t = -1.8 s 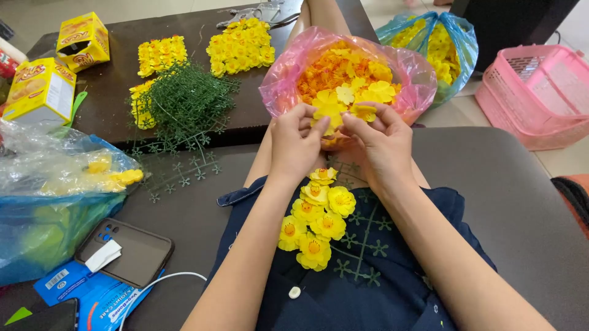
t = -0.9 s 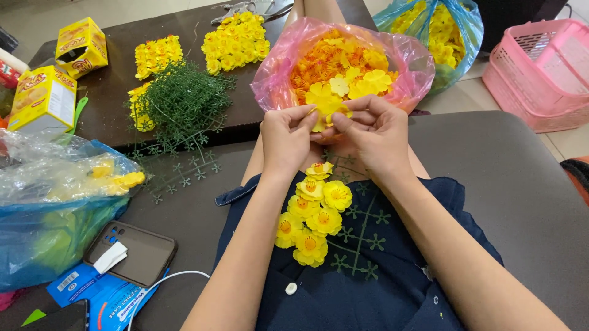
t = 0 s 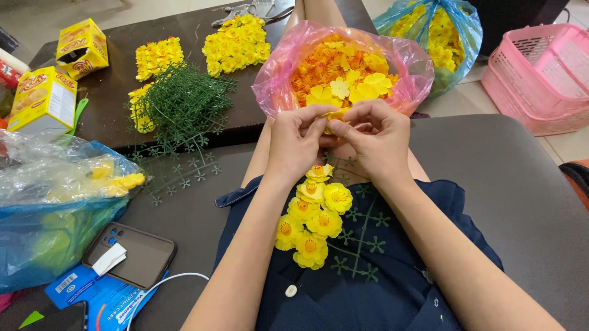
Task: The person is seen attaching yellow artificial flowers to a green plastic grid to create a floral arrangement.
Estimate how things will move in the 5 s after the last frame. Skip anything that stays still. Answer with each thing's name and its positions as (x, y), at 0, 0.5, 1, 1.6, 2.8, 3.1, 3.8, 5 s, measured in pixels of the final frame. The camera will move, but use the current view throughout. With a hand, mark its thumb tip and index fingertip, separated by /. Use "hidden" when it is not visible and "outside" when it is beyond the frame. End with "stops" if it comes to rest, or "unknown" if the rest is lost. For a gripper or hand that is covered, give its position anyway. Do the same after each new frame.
layered yellow artificial flower: (333, 117) (347, 109) (351, 110) (359, 107) (356, 108) (356, 110) (348, 99) (320, 125)
yellow fabric petal piece: hidden hidden hidden hidden (326, 114) (317, 119) (284, 107) (314, 123)
left hand: (319, 119)/(334, 104) (336, 101)/(324, 99) (320, 103)/(307, 88) (315, 103)/(311, 95) (318, 121)/(317, 114) (301, 115)/(298, 117) (284, 119)/(284, 104) (307, 120)/(312, 110)
right hand: (326, 123)/(344, 115) (345, 111)/(351, 98) (341, 114)/(347, 98) (351, 105)/(353, 93) (330, 123)/(353, 93) (327, 123)/(350, 97) (333, 101)/(343, 85) (313, 131)/(319, 118)

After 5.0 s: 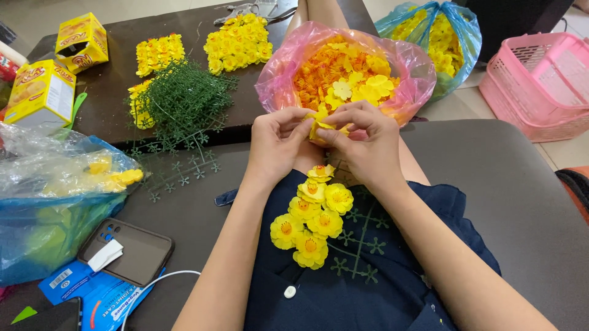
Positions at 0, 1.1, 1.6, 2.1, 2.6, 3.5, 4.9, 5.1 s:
layered yellow artificial flower: (324, 125) (372, 99) (368, 108) (346, 138) (338, 143) (329, 155) stops
left hand: (311, 120)/(316, 110) (333, 148)/(338, 125) (320, 89)/(321, 81) (338, 162)/(337, 151) (334, 169)/(331, 159) (311, 163)/(324, 142) (321, 156)/(324, 143) (318, 156)/(323, 147)
right hand: (317, 131)/(323, 118) (368, 102)/(375, 94) (361, 111)/(366, 103) (339, 137)/(342, 135) (336, 148)/(341, 143) (330, 158)/(334, 146) stops

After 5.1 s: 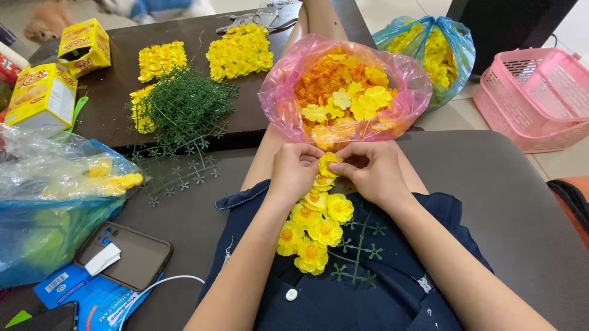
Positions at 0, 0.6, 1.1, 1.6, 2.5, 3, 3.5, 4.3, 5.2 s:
layered yellow artificial flower: (329, 165) (328, 164) (330, 163) (329, 162) (330, 160) (331, 159) (334, 159) (346, 161) (334, 159)
left hand: (318, 164)/(324, 155) (320, 161)/(327, 154) (319, 163)/(328, 154) (321, 163)/(329, 154) (324, 158)/(328, 153) (329, 154)/(330, 152) (329, 155)/(331, 153) (339, 151)/(335, 154) (334, 156)/(331, 160)
right hand: (330, 166)/(331, 155) (332, 164)/(332, 157) (332, 161)/(333, 158) (331, 160)/(334, 159) (332, 160)/(335, 160) (333, 159)/(338, 159) (333, 161)/(340, 159) (342, 160)/(349, 147) (325, 95)/(326, 89)

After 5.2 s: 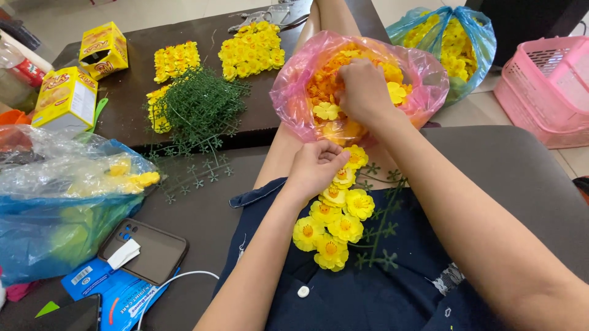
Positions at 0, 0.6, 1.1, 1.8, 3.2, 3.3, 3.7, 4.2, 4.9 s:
yellow artificial flower with orange center: hidden hidden hidden hidden (341, 137) (342, 138) (343, 134) (348, 132) (352, 131)
left hand: (349, 153)/(346, 157) (351, 147)/(346, 153) (338, 117)/(351, 110) (321, 97)/(328, 88) (338, 121)/(343, 111) (339, 120)/(339, 106) (335, 120)/(333, 112) (345, 124)/(352, 120) (348, 125)/(357, 123)
right hand: (339, 91)/(340, 85) (369, 76)/(375, 84) (369, 118)/(365, 112) (366, 125)/(368, 115) (342, 145)/(345, 132) (339, 146)/(345, 134) (339, 142)/(350, 131) (347, 135)/(357, 130) (353, 132)/(360, 132)

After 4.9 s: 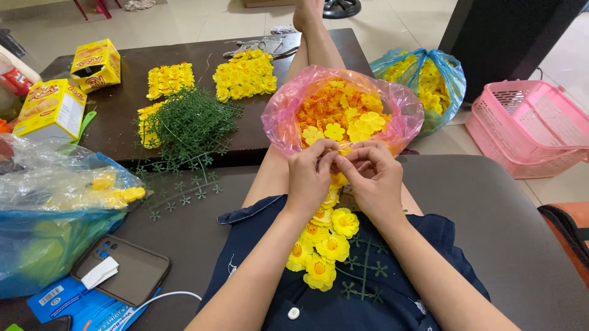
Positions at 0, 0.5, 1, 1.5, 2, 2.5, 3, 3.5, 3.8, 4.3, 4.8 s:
yellow artificial flower with orange center: (338, 155) (341, 153) (343, 152) (347, 153) (354, 154) (355, 156) (332, 158) stops
yellow fabric petal piece: (313, 135) (313, 135) (313, 135) (313, 135) (313, 135) (319, 142) (330, 154) (331, 159) hidden hidden hidden
left hand: (334, 150)/(342, 149) (334, 151)/(342, 150) (336, 152)/(344, 151) (335, 151)/(339, 147) (309, 125)/(306, 124) (304, 141)/(320, 138) (329, 153)/(325, 141) (326, 159)/(331, 148) (324, 160)/(330, 149) (324, 162)/(334, 152) (325, 164)/(335, 155)
right hand: (338, 156)/(345, 157) (337, 157)/(345, 157) (341, 156)/(348, 157) (335, 155)/(340, 142) (344, 154)/(349, 143) (346, 155)/(349, 144) (329, 170)/(341, 157) (327, 171)/(336, 160) (329, 171)/(336, 161) (327, 169)/(335, 159) (334, 168)/(340, 160)

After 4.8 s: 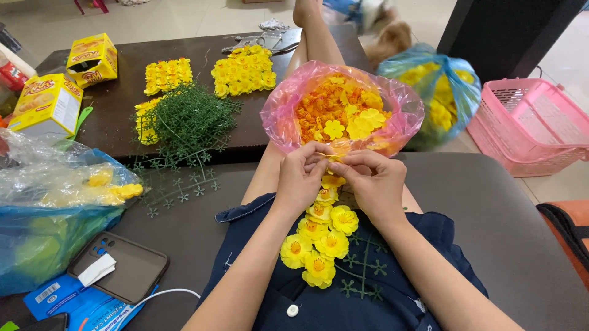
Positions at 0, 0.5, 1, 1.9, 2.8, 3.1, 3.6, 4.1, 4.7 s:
yellow artificial flower with orange center: (332, 158) (332, 157) (336, 159) (367, 149) (366, 150) (362, 151) (348, 152) (373, 130) (340, 145)
yellow fabric petal piece: hidden hidden hidden hidden hidden (325, 141) (323, 147) (323, 152) (314, 151)
left hand: (324, 161)/(334, 152) (325, 161)/(335, 152) (323, 158)/(329, 146) (344, 126)/(343, 123) (345, 113)/(346, 105) (337, 114)/(330, 103) (332, 156)/(319, 154) (331, 159)/(320, 153) (311, 146)/(312, 143)
right hand: (333, 165)/(340, 157) (330, 163)/(343, 153) (322, 164)/(333, 146) (359, 142)/(364, 132) (357, 145)/(363, 135) (352, 147)/(357, 136) (327, 171)/(348, 137) (354, 139)/(376, 121) (329, 147)/(339, 135)

